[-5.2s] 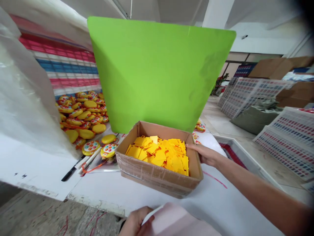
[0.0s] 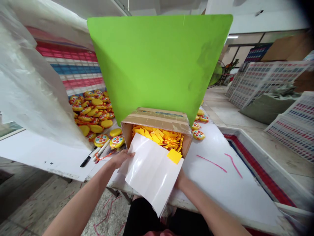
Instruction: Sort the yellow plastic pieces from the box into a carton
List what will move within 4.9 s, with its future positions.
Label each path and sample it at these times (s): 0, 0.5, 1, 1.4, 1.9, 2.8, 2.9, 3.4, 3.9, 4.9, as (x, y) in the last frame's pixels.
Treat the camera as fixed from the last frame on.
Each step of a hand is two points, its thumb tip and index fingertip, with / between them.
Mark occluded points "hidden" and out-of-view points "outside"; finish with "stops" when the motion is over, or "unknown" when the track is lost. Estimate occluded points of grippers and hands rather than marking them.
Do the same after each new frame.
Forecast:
glossy white paper sheet: (152, 172) (152, 172) (151, 172) (146, 180) (142, 187) (141, 184) (141, 191) (149, 196) (153, 211) (161, 206)
flat yellow plastic piece: (174, 156) (173, 156) (172, 156) (167, 163) (162, 168) (162, 163) (162, 174) stops
right hand: (164, 161)/(162, 158) (169, 152)/(163, 153) (167, 171)/(163, 164) (176, 179)/(166, 169) (179, 181)/(173, 176) (177, 174)/(170, 175) (177, 175)/(170, 178) (186, 180)/(179, 181) (191, 191)/(185, 195) (201, 191)/(192, 187)

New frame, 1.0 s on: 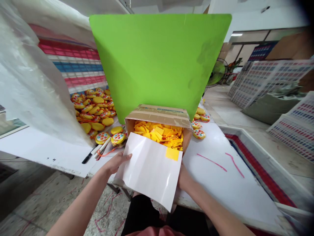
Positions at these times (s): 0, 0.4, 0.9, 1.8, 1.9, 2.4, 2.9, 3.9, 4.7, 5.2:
glossy white paper sheet: (151, 169) (146, 178) (142, 184) (141, 181) (141, 188) (149, 193) (153, 208) (161, 202) (101, 131) (103, 131)
flat yellow plastic piece: (172, 153) (167, 161) (162, 165) (162, 160) (162, 171) stops
left hand: (134, 155)/(134, 154) (130, 163)/(127, 163) (127, 168)/(124, 169) (126, 170)/(125, 169) (127, 171)/(126, 170) (132, 177)/(130, 177) (134, 188)/(135, 186) (130, 192)/(133, 189) (102, 132)/(98, 132) (101, 146)/(84, 145)
right hand: (167, 169)/(163, 162) (176, 177)/(166, 167) (178, 179)/(173, 174) (176, 172)/(170, 173) (176, 173)/(170, 175) (185, 178)/(178, 179) (191, 189)/(185, 192) (200, 189)/(191, 185) (182, 185)/(176, 180) (179, 185)/(174, 180)

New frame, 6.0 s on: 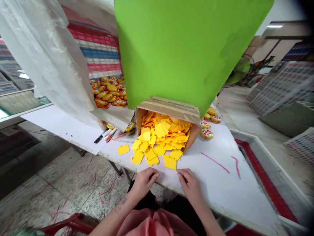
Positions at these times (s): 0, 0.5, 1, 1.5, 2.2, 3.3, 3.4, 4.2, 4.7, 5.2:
flat yellow plastic piece: (170, 163) (173, 162) (175, 165) (181, 166) (206, 157) stops
left hand: (157, 173)/(158, 175) (171, 166)/(172, 157) (172, 172)/(176, 163) (176, 173)/(178, 164) (168, 169)/(172, 165) (141, 160)/(144, 155) (142, 161)/(146, 156) (156, 167)/(164, 163) (147, 168)/(148, 162) (143, 152)/(143, 144)
right hand: (180, 172)/(176, 170) (189, 149)/(189, 144) (192, 154)/(193, 148) (184, 172)/(184, 160) (179, 171)/(176, 164) (152, 171)/(148, 164) (154, 174)/(150, 168) (185, 177)/(183, 170) (164, 171)/(162, 162) (168, 164)/(165, 156)

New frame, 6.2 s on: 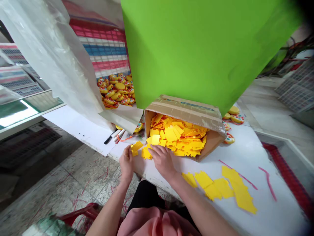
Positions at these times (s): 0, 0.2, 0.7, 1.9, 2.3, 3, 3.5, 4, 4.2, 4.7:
flat yellow plastic piece: (246, 203) (246, 203) (246, 203) (246, 203) (246, 203) (246, 203) (246, 203) (246, 203) (246, 203) (263, 203)
left hand: (131, 149)/(132, 146) (148, 156)/(151, 153) (148, 157)/(151, 151) (152, 159)/(149, 146) (165, 176)/(162, 156) (154, 165)/(154, 158) (171, 185)/(172, 175) (175, 190)/(177, 181) (170, 180)/(174, 176) (162, 165)/(165, 159)
right hand: (153, 155)/(148, 150) (165, 156)/(160, 153) (209, 172)/(207, 164) (184, 173)/(181, 164) (172, 167)/(172, 157) (194, 177)/(192, 166) (175, 183)/(170, 173) (187, 193)/(182, 185) (187, 196)/(183, 185) (195, 195)/(193, 190)

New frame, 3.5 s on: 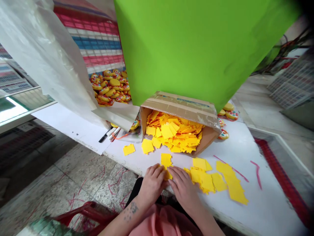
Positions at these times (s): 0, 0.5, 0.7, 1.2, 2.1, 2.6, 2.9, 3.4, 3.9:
flat yellow plastic piece: (129, 149) (129, 149) (129, 149) (129, 149) (129, 149) (129, 149) (129, 149) (133, 150) (143, 155)
flat yellow plastic piece: (237, 194) (237, 194) (237, 194) (254, 195) (259, 197) stops
left hand: (167, 181)/(168, 171) (171, 186)/(173, 177) (166, 176)/(170, 172) (159, 162)/(161, 156) (173, 166)/(171, 159) (155, 156)/(152, 150) (185, 179)/(182, 165) (134, 151)/(131, 145) (147, 158)/(144, 149)
right hand: (171, 179)/(167, 169) (182, 188)/(177, 181) (182, 192)/(179, 181) (190, 190)/(189, 185) (194, 181)/(192, 176) (184, 181)/(180, 174) (193, 187)/(192, 176) (181, 153)/(178, 146) (168, 134)/(163, 129)

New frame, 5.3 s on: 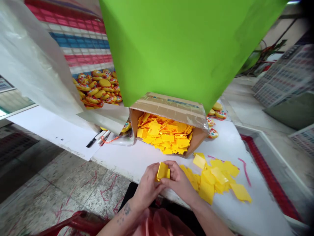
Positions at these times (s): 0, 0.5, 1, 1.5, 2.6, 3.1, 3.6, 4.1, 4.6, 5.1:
flat yellow plastic piece: (163, 171) (183, 176) (186, 175) (203, 174) hidden hidden hidden hidden hidden hidden
left hand: (164, 183)/(162, 166) (181, 189)/(181, 169) (181, 186)/(184, 173) (201, 188)/(204, 179) (163, 138)/(165, 134) (157, 152)/(154, 148) (153, 138)/(152, 136) (151, 130)/(150, 129) (160, 160)/(163, 151) (147, 139)/(150, 135)
right hand: (163, 179)/(164, 166) (217, 182)/(217, 169) (230, 169)/(232, 159) (218, 186)/(221, 173) (182, 155)/(178, 149) (167, 159)/(168, 148) (200, 168)/(199, 160) (187, 165)/(183, 160) (171, 160)/(170, 157) (174, 162)/(172, 157)

